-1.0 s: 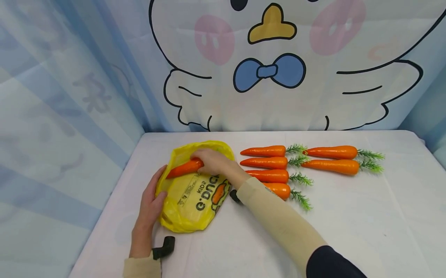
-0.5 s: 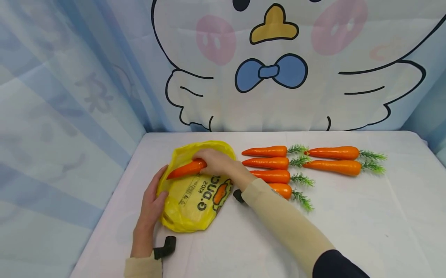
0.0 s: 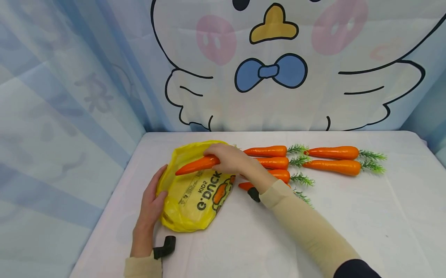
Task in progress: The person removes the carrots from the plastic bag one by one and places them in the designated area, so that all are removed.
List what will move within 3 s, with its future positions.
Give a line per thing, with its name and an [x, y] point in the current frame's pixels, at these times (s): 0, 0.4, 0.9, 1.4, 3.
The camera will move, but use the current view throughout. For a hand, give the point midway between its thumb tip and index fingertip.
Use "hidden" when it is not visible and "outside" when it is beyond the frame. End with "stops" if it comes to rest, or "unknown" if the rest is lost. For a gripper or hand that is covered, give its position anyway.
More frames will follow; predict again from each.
orange toy carrot with green leaves: [201, 164] [214, 160] [236, 156] [269, 155] [340, 180]
right hand: [209, 161] [221, 159] [244, 157] [279, 156] [348, 182]

